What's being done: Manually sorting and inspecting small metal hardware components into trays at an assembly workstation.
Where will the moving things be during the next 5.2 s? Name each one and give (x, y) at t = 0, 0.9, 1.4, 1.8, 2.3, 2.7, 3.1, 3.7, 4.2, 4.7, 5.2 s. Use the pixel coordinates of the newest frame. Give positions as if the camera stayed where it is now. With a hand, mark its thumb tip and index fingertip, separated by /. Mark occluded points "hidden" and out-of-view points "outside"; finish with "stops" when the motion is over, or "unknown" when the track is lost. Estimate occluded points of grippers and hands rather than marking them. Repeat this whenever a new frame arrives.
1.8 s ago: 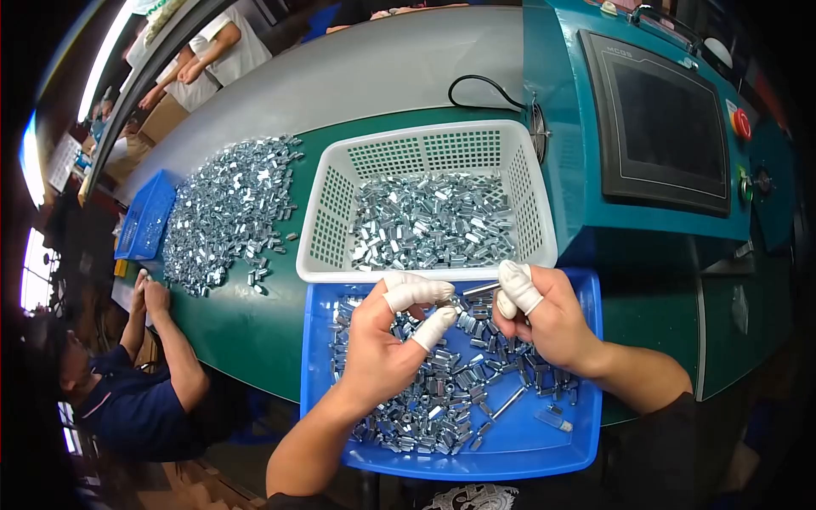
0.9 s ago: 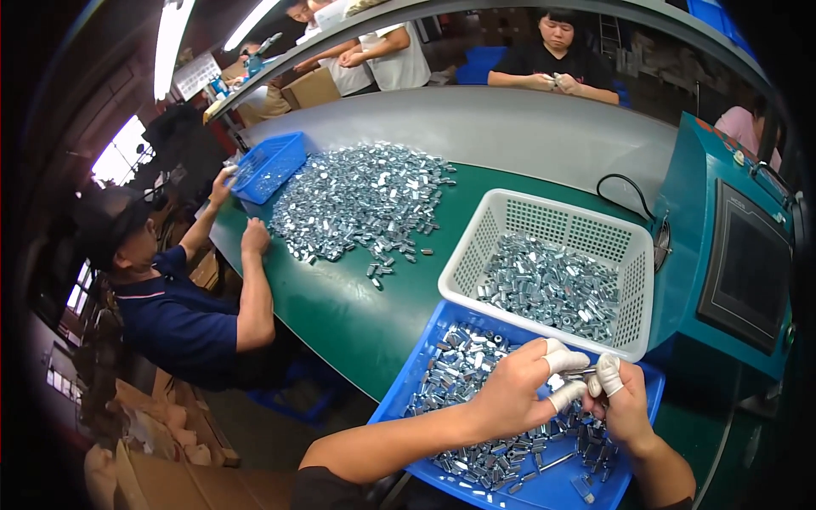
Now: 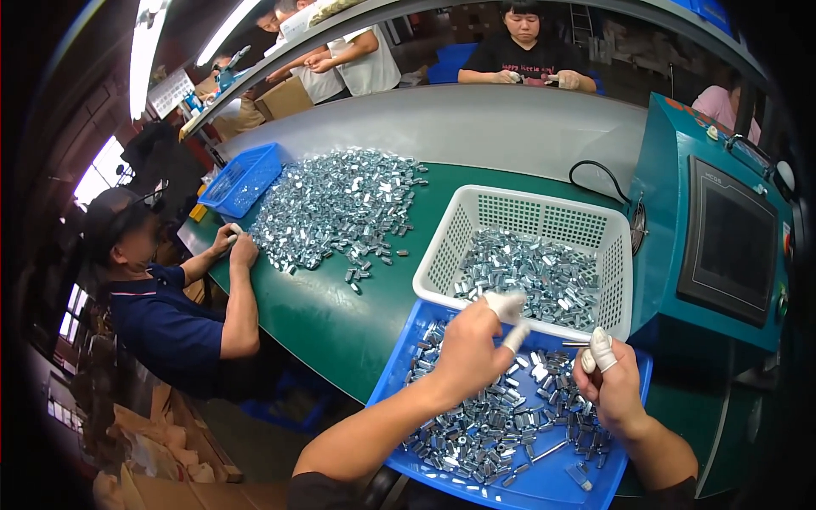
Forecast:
steel gauge pin: (580, 343) (573, 342) (567, 349) (570, 352) (560, 367) (567, 360) (568, 354) (580, 343) (581, 341) (570, 349) (563, 360)
silver hex coupling nut: hidden (535, 371) (540, 354) (545, 355) (551, 370) (551, 362) (548, 357) hidden hidden hidden hidden
silver hex coupling nut: hidden hidden hidden hidden hidden hidden hidden hidden hidden (541, 348) (541, 364)
left hand: (525, 328)/(523, 302) (526, 379)/(533, 361) (541, 369)/(542, 350) (537, 362)/(544, 347) (545, 381)/(549, 365) (547, 361)/(541, 357) (541, 361)/(543, 347) (529, 389)/(524, 368) (534, 377)/(531, 362) (536, 361)/(538, 336) (537, 373)/(544, 358)
right hand: (601, 329)/(586, 369) (594, 330)/(581, 367) (586, 338)/(576, 374) (590, 342)/(578, 375) (569, 359)/(565, 390) (579, 353)/(570, 385) (583, 344)/(574, 382) (604, 327)/(588, 368) (604, 327)/(588, 369) (589, 337)/(579, 373) (580, 347)/(571, 383)

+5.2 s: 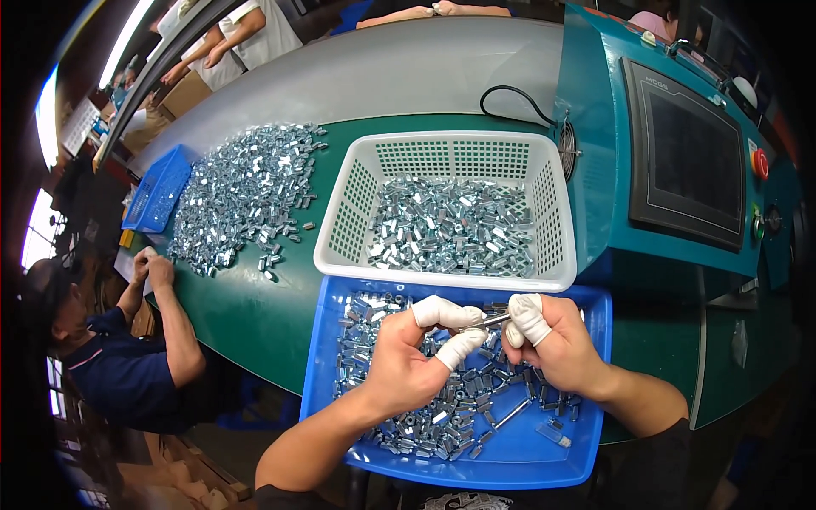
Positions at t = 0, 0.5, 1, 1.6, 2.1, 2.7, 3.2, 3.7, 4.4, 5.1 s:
steel gauge pin: (498, 319) (500, 325) (506, 319) (503, 326) (523, 279) (521, 284) (498, 320) (503, 316) (510, 300) (515, 285)
silver hex coupling nut: (474, 326) (489, 330) (496, 321) (493, 333) hidden hidden hidden hidden hidden hidden
silver hex coupling nut: hidden hidden hidden hidden hidden hidden (471, 327) (490, 322) (503, 330) hidden
left hand: (472, 337)/(476, 319) (484, 343)/(483, 321) (482, 328)/(480, 329) (500, 342)/(490, 323) (431, 268)/(423, 252) (473, 337)/(455, 322) (479, 340)/(473, 322) (495, 339)/(487, 307) (498, 337)/(503, 314) (468, 335)/(458, 318)
right hand: (516, 301)/(515, 343) (507, 307)/(512, 352) (516, 307)/(516, 348) (506, 300)/(512, 353) (547, 257)/(539, 308) (545, 263)/(536, 312) (513, 308)/(512, 343) (518, 287)/(509, 337) (513, 303)/(508, 352) (540, 261)/(534, 317)

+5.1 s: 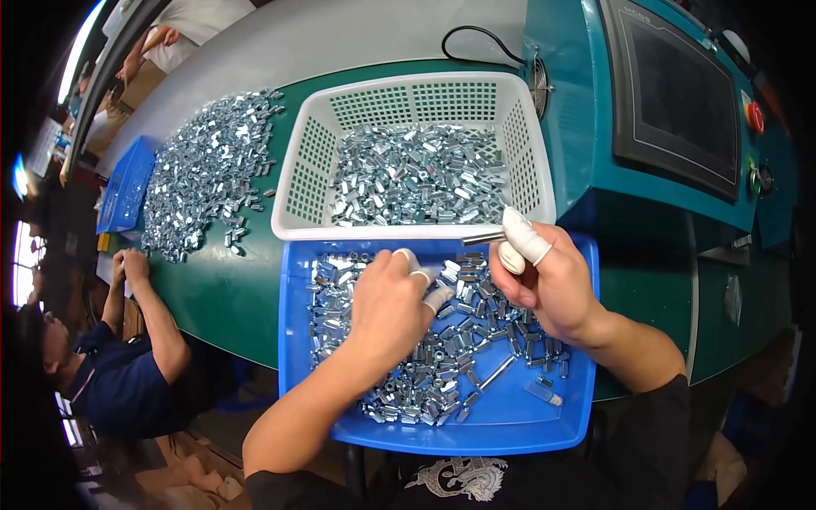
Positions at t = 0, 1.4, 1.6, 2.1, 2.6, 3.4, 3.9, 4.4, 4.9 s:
steel gauge pin: (486, 237) (473, 277) (474, 269) (482, 254) (490, 240) (486, 255) (464, 275) (468, 275) (479, 275)
silver hex coupling nut: hidden hidden hidden hidden hidden (452, 269) (439, 280) (453, 281) (462, 283)
left hand: (442, 293)/(430, 275) (449, 295)/(454, 272) (457, 288)/(463, 269) (476, 295)/(471, 261) (409, 248)/(407, 231) (448, 289)/(449, 273) (440, 292)/(441, 272) (448, 296)/(444, 276) (468, 296)/(456, 265)
right hand: (512, 209)/(509, 272) (478, 268)/(476, 301) (480, 244)/(496, 299) (483, 250)/(497, 303) (511, 212)/(509, 269) (511, 228)/(510, 281) (482, 262)/(487, 302) (484, 257)/(489, 310) (488, 245)/(461, 303)

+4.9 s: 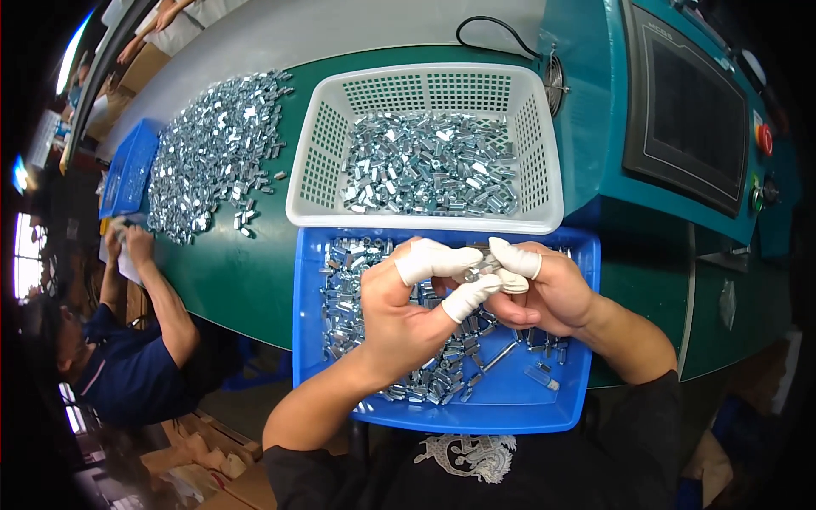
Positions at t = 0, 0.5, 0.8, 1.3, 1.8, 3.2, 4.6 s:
steel gauge pin: (490, 264) (491, 243) (500, 228) (491, 246) (485, 267) (495, 232) (484, 266)
silver hex coupling nut: (474, 272) (441, 222) hidden hidden hidden hidden hidden
silver hex coupling nut: hidden hidden hidden hidden (470, 272) (396, 191) hidden
left hand: (479, 283)/(470, 254) (448, 240)/(442, 210) (427, 238)/(427, 223) (442, 287)/(438, 273) (461, 287)/(465, 267) (409, 208)/(399, 184) (463, 280)/(457, 265)
right hand: (499, 236)/(472, 289) (513, 219)/(492, 266) (525, 206)/(522, 263) (519, 222)/(513, 278) (498, 253)/(504, 289) (515, 210)/(519, 268) (503, 247)/(502, 297)

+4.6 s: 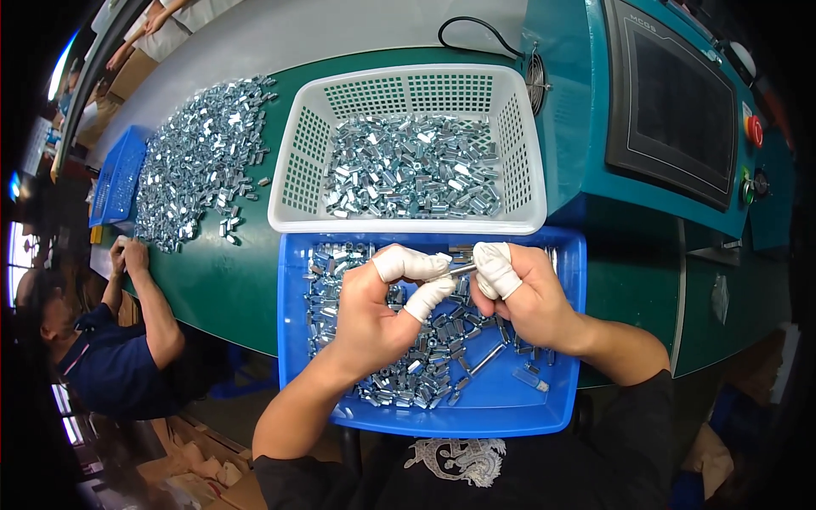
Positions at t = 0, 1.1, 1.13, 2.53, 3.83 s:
steel gauge pin: (465, 268) (475, 261) (475, 261) (460, 247) (471, 259)
silver hex coupling nut: hidden hidden hidden (424, 255) (454, 266)
left hand: (444, 283)/(438, 267) (463, 278)/(453, 260) (456, 270)/(446, 252) (428, 272)/(423, 252) (456, 280)/(449, 262)
right hand: (484, 248)/(485, 299) (481, 240)/(493, 295) (488, 231)/(486, 284) (482, 233)/(485, 280) (482, 237)/(475, 292)

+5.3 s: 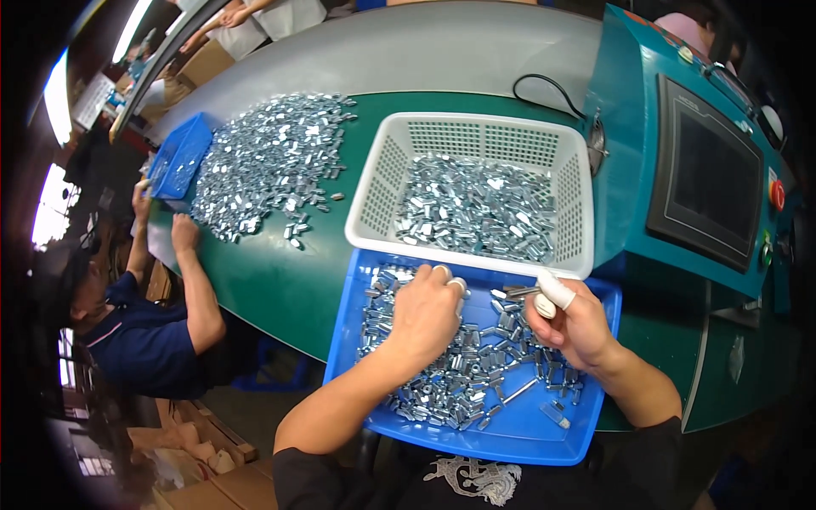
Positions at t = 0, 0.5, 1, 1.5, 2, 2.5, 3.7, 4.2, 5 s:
steel gauge pin: (525, 291) (526, 281) (518, 302) (526, 290) (534, 279) (526, 287) hidden (536, 275) (525, 286)
silver hex coupling nut: hidden (492, 300) (509, 306) (517, 324) hidden hidden hidden hidden hidden
silver hex coupling nut: hidden hidden hidden hidden hidden (488, 305) (520, 316) hidden hidden
left hand: (459, 302)/(460, 293) (492, 310)/(491, 293) (504, 316)/(508, 302) (522, 331)/(527, 310) (477, 284)/(476, 268) (493, 315)/(480, 307) (518, 326)/(519, 309) (457, 242)/(450, 224) (493, 310)/(489, 285)
right hand: (546, 273)/(538, 310) (546, 268)/(540, 310) (528, 285)/(527, 331) (524, 291)/(514, 336) (554, 257)/(548, 306) (548, 265)/(540, 306) (523, 287)/(537, 336) (557, 253)/(555, 310) (548, 269)/(540, 311)

